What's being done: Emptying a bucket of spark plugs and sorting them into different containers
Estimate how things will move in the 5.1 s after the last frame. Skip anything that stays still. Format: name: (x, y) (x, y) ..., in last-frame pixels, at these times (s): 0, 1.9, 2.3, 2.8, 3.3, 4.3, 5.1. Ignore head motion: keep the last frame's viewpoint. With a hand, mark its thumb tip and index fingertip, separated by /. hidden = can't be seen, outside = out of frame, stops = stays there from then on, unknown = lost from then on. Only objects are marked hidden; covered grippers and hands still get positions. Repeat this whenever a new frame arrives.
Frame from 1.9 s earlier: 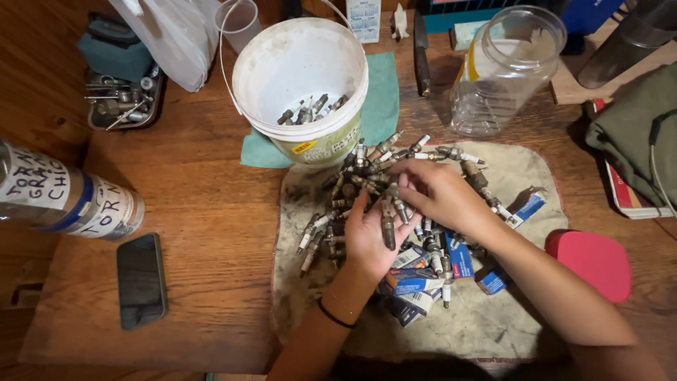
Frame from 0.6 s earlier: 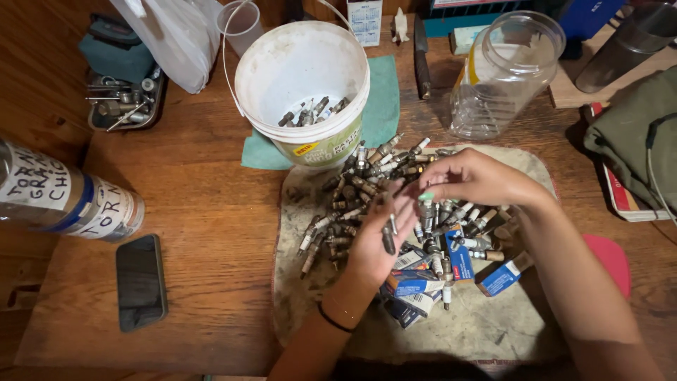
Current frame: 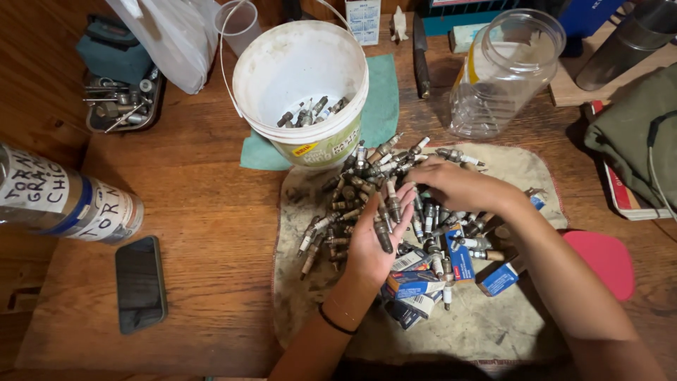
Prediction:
worn white and metal spark plug: (394, 201) (325, 37) hidden hidden hidden hidden hidden
blackened spark plug: hidden hidden hidden hidden hidden (378, 221) (370, 233)
grimy spark plug: hidden hidden hidden hidden hidden (402, 201) (379, 215)
left hand: (378, 192)/(392, 180) (322, 68)/(328, 48) (314, 111)/(307, 120) (378, 180)/(385, 162) (372, 200)/(390, 185) (373, 190)/(388, 171) (365, 198)/(380, 208)
right hand: (437, 195)/(405, 189) (522, 41)/(527, 43) (467, 171)/(452, 170) (433, 215)/(419, 211) (435, 201)/(426, 172) (403, 199)/(403, 189) (396, 224)/(396, 220)

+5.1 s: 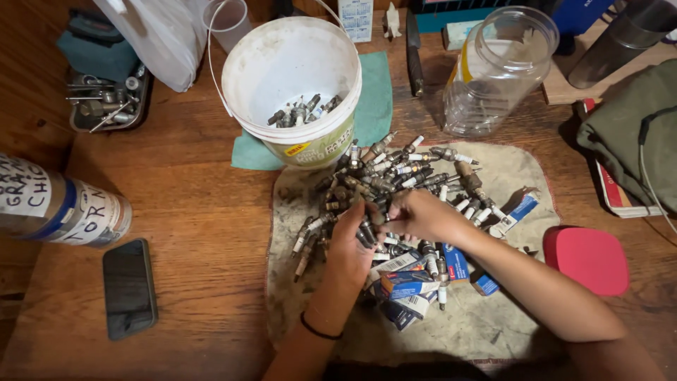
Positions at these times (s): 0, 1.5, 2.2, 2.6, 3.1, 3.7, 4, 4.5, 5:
grimy spark plug: (373, 217) (344, 96) hidden hidden hidden hidden hidden hidden hidden
white ceramic spark plug: hidden hidden hidden hidden (392, 205) (364, 225) (371, 226) (382, 230) (381, 224)
stained white spark plug: hidden hidden hidden hidden hidden (391, 161) (410, 162) (393, 208) (391, 210)
left hand: (359, 200)/(375, 210) (332, 108)/(356, 97) (306, 84)/(309, 65) (371, 191)/(383, 168) (379, 201)/(393, 189) (360, 190)/(376, 177) (363, 193)/(386, 180) (377, 195)/(403, 188) (371, 193)/(400, 185)
right hand: (391, 225)/(391, 221) (496, 50)/(498, 55) (411, 185)/(399, 172) (395, 190)/(389, 180) (398, 175)/(392, 174) (398, 153)/(397, 150) (418, 146)/(416, 148) (405, 174)/(403, 165) (412, 160)/(409, 150)

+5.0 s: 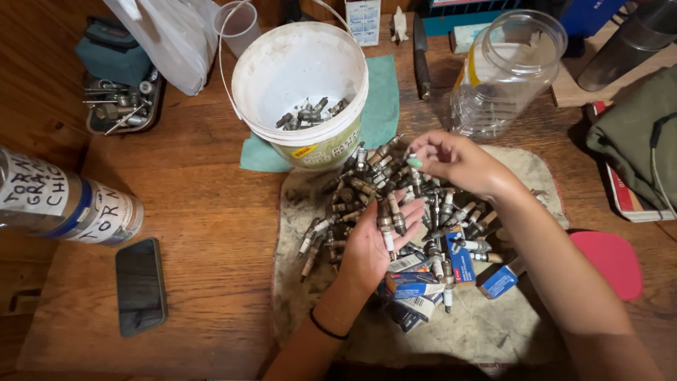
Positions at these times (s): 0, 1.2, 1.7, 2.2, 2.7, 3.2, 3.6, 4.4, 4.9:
white ceramic spark plug: (386, 228) (373, 142) hidden hidden hidden hidden hidden hidden hidden
stained white spark plug: (397, 214) (391, 129) hidden hidden hidden hidden hidden hidden hidden
brown stained spark plug: hidden hidden hidden hidden (422, 142) (395, 196) (385, 203) (385, 211) (378, 211)
white and steel spark plug: hidden hidden hidden hidden hidden hidden hidden (400, 195) (387, 201)
left hand: (377, 197)/(405, 189) (402, 154)/(387, 133) (301, 106)/(301, 109) (311, 98)/(315, 108) (385, 137)/(398, 121) (379, 169)/(408, 162) (364, 179)/(403, 171) (360, 182)/(396, 176) (357, 181)/(393, 181)
right hand: (418, 164)/(414, 154) (436, 156)/(432, 149) (431, 169)/(423, 151) (432, 166)/(419, 151) (437, 166)/(433, 152) (418, 182)/(415, 179) (455, 157)/(453, 145) (403, 181)/(401, 175) (428, 159)/(416, 143)

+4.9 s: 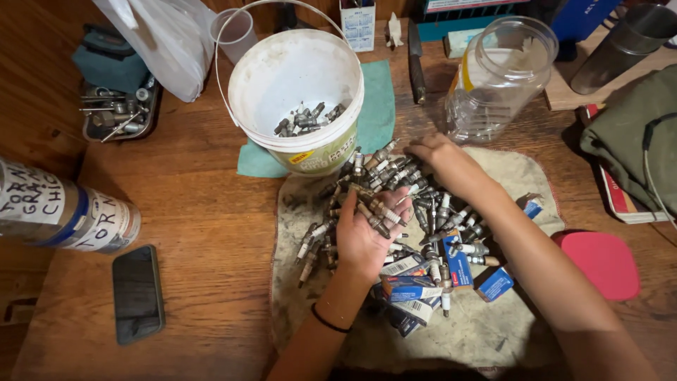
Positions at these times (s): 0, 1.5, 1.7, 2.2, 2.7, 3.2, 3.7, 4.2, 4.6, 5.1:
brown stained spark plug: (372, 219) (376, 223) (355, 206) hidden hidden hidden hidden hidden hidden hidden
white and steel spark plug: (382, 208) (387, 213) (381, 216) (300, 54) hidden hidden hidden hidden hidden hidden
dark-tipped spark plug: hidden hidden hidden hidden hidden hidden (384, 181) (383, 208) (383, 228) (388, 224)
large rusty spark plug: hidden hidden hidden hidden (463, 185) (463, 185) hidden hidden hidden (395, 213)
left hand: (352, 189)/(388, 189) (365, 193)/(391, 184) (386, 197)/(389, 187) (291, 76)/(291, 65) (290, 117)/(289, 113) (357, 159)/(357, 129) (355, 192)/(364, 162) (401, 208)/(414, 193) (388, 199)/(401, 182) (373, 192)/(400, 186)
right hand: (422, 166)/(410, 151) (430, 176)/(423, 166) (434, 174)/(427, 163) (436, 169)/(430, 161) (393, 208)/(380, 195) (370, 205)/(370, 199) (393, 186)/(385, 185) (473, 160)/(475, 159) (453, 180)/(464, 174) (416, 195)/(421, 184)

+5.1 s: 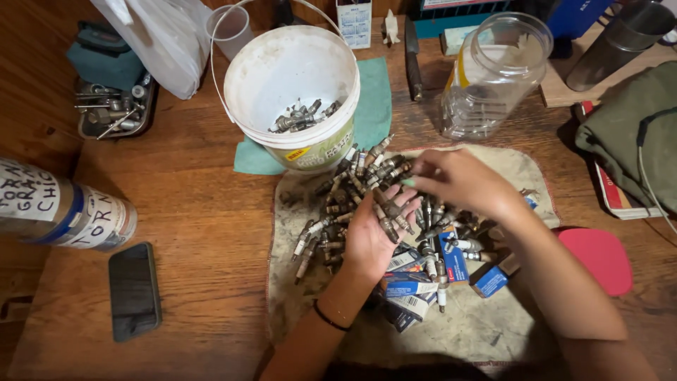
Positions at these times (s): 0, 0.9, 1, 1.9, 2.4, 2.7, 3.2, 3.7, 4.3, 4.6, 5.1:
large rusty spark plug: (392, 211) (405, 215) (405, 215) (358, 150) hidden hidden hidden hidden hidden hidden hidden
white ceramic spark plug: hidden (421, 209) (418, 209) (377, 142) hidden hidden hidden hidden hidden hidden hidden
left hand: (370, 190)/(398, 184) (374, 190)/(417, 191) (375, 192)/(418, 192) (377, 149)/(375, 154) (290, 81)/(293, 79) (296, 79)/(306, 65) (350, 191)/(361, 168) (353, 195)/(384, 183) (340, 196)/(384, 184) stops
right hand: (413, 193)/(418, 182) (421, 190)/(412, 187) (419, 175)/(412, 177) (437, 179)/(433, 179) (424, 229)/(407, 229) (424, 227)/(407, 228) (418, 227)/(413, 234) (383, 209)/(374, 190) (413, 190)/(414, 185) (415, 190)/(416, 187) (411, 202)/(413, 197)

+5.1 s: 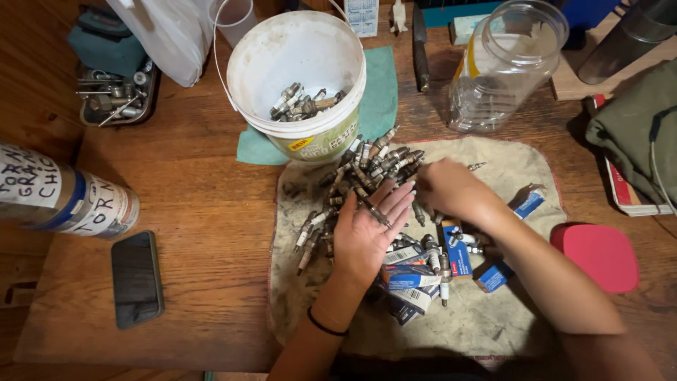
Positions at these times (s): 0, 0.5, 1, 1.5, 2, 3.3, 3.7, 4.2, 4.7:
slim metal glow plug: (374, 211) (376, 213) (374, 213) (387, 223) (388, 223) (396, 232) (390, 197) hidden hidden
slim metal glow plug: hidden (384, 208) (385, 208) (402, 217) (404, 221) (408, 233) (401, 193) hidden hidden
left hand: (351, 193)/(391, 181) (350, 196)/(388, 184) (351, 193)/(385, 177) (363, 194)/(400, 190) (364, 194)/(412, 192) (400, 212)/(420, 196) (401, 200)/(416, 192) (523, 5)/(535, 10) (543, 45)/(541, 42)
right hand: (419, 198)/(421, 193) (414, 219)/(399, 210) (444, 204)/(429, 201) (429, 225)/(407, 223) (440, 190)/(424, 177) (327, 106)/(320, 110) (388, 65)/(394, 76) outside/(667, 135) outside

